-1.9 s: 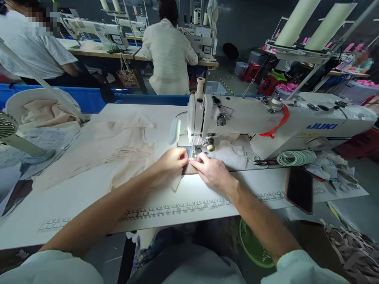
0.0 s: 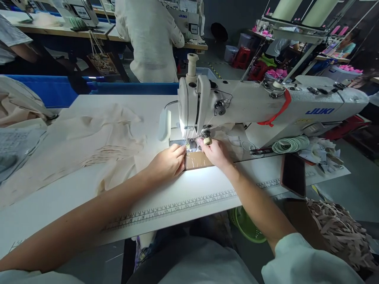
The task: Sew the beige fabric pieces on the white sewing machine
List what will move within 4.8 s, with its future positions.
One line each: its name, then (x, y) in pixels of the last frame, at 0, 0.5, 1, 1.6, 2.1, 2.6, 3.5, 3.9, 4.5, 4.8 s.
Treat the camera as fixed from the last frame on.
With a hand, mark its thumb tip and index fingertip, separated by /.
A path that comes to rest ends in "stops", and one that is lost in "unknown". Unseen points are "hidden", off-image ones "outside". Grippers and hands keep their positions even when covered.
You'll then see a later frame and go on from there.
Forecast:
beige fabric piece: (136, 162) (137, 164) (151, 166) (163, 275) hidden hidden hidden hidden hidden hidden
beige fabric piece: hidden hidden hidden hidden hidden hidden hidden hidden (122, 151) (154, 170)
small white mesh piece: hidden hidden hidden hidden hidden (219, 146) (217, 151) (220, 148) (216, 151) (183, 160)
left hand: (184, 160)/(186, 159) (184, 156)/(188, 153) (165, 146)/(162, 146) (91, 279)/outside (147, 230)/(145, 226) (169, 274)/(187, 247) (182, 157)/(179, 162) (140, 147)/(140, 149) (137, 142)/(133, 144) (175, 156)/(170, 159)
right hand: (199, 140)/(200, 149) (201, 140)/(203, 150) (190, 156)/(186, 155) (180, 246)/(183, 248) (191, 228)/(193, 228) (227, 143)/(223, 145) (227, 147)/(225, 147) (228, 145)/(226, 144) (217, 152)/(212, 151) (191, 164)/(187, 159)

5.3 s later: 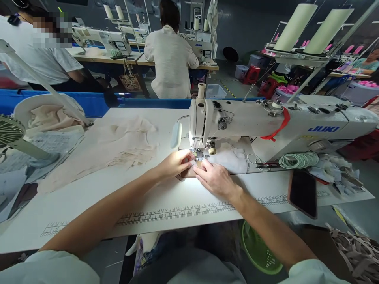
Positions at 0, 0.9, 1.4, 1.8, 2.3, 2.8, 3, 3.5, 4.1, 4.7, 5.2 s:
beige fabric piece: (169, 177) (172, 177) (171, 177) (170, 177) (167, 163) (166, 159) (166, 160) (165, 157) (159, 164) (157, 183) (143, 186)
small white mesh piece: (191, 168) (192, 169) (193, 168) (192, 167) (194, 168) (197, 159) (197, 159) (199, 156) (195, 156) (185, 166) (183, 171)
left hand: (191, 163)/(192, 161) (191, 164)/(187, 165) (191, 163)/(187, 165) (189, 161)/(187, 163) (190, 176)/(195, 171) (191, 167)/(195, 164) (192, 168)/(195, 165) (192, 168)/(194, 165) (184, 159)/(185, 161) (165, 165)/(161, 174) (153, 148)/(148, 151)
right hand: (198, 173)/(194, 169) (197, 174)/(195, 169) (199, 172)/(197, 170) (198, 172)/(193, 166) (198, 171)/(194, 167) (206, 162)/(202, 161) (206, 163)/(201, 162) (205, 151)/(207, 157) (208, 154)/(210, 162) (193, 168)/(186, 163) (191, 167)/(193, 170)

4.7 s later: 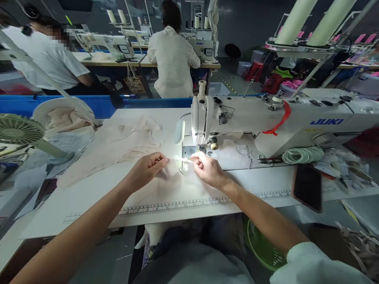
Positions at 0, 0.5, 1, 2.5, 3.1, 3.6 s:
beige fabric piece: (163, 177) (150, 181) (151, 183) (170, 182) hidden hidden
beige fabric piece: hidden (139, 145) (132, 163) (141, 171) stops
small white mesh piece: (188, 163) (187, 167) (190, 167) (198, 162) (199, 162) (202, 155)
left hand: (170, 160)/(166, 170) (158, 145)/(153, 148) (142, 137)/(141, 138) (193, 159)/(190, 162) (192, 168)/(199, 166) (194, 165)/(198, 161)
right hand: (196, 164)/(190, 159) (195, 163)/(196, 166) (209, 163)/(201, 163) (208, 164)/(202, 164) (204, 166)/(200, 165) (214, 157)/(206, 157)

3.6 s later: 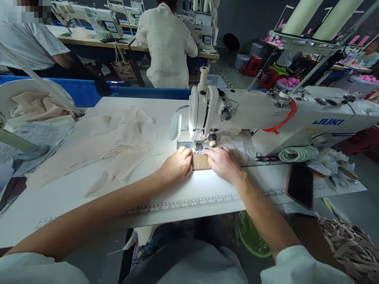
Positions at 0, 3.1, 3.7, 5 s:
small white mesh piece: hidden hidden (226, 148) (224, 156)
left hand: (189, 162)/(194, 158) (148, 258)/(164, 244) (222, 150)/(223, 143) (140, 144)/(136, 145)
right hand: (211, 155)/(203, 154) (209, 227)/(205, 227) (232, 148)/(230, 149) (232, 151)/(228, 150)

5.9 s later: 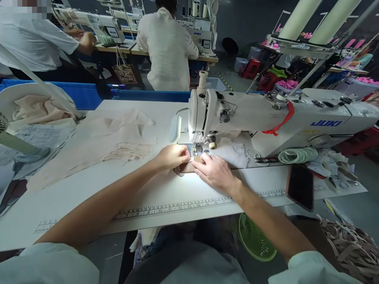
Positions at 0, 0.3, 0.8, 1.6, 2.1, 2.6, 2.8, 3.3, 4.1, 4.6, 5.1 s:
beige fabric piece: (166, 174) (167, 174) (167, 175) (160, 156) (160, 154) (161, 153) (162, 153) (152, 173) (137, 190) (139, 182) (159, 189)
beige fabric piece: hidden hidden hidden hidden hidden hidden hidden hidden hidden (128, 159) (128, 190)
small white mesh piece: (191, 164) (192, 163) (191, 164) (195, 155) (196, 153) (198, 152) (197, 152) (188, 162) (186, 164) (190, 165) (185, 169)
left hand: (189, 157)/(186, 160) (188, 157)/(186, 160) (188, 157)/(186, 160) (189, 163)/(194, 159) (188, 162)/(194, 158) (189, 161)/(192, 160) (189, 159)/(190, 160) (175, 152)/(173, 159) (145, 167)/(141, 172) (146, 139)/(146, 145) (157, 166)/(156, 171)
right hand: (195, 169)/(194, 163) (197, 167)/(196, 164) (197, 166)/(194, 162) (204, 158)/(201, 158) (206, 154)/(203, 155) (207, 147)/(207, 153) (207, 146)/(207, 153) (197, 161)/(197, 163) (192, 162)/(192, 167) (204, 162)/(201, 167) (191, 180)/(192, 171)

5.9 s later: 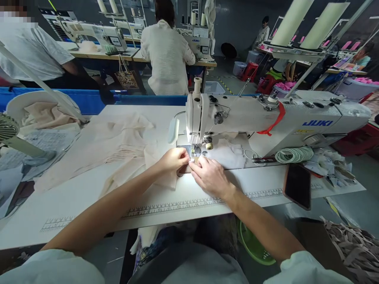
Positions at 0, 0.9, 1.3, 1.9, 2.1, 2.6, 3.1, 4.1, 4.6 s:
beige fabric piece: (166, 180) (166, 178) (152, 162) (151, 159) (151, 159) (151, 157) (151, 157) outside hidden
beige fabric piece: (126, 173) (127, 170) (125, 175) (125, 174) (125, 174) (126, 172) (128, 171) outside (132, 249)
small white mesh piece: (189, 164) (191, 162) (192, 162) (196, 155) (196, 155) (196, 153) (197, 153) hidden hidden
right hand: (192, 170)/(191, 166) (194, 167)/(193, 165) (195, 167)/(194, 165) (206, 158)/(201, 155) (206, 159)/(201, 157) (206, 147)/(207, 156) (204, 148)/(207, 157) (168, 259)/(171, 261) (187, 224)/(191, 227)

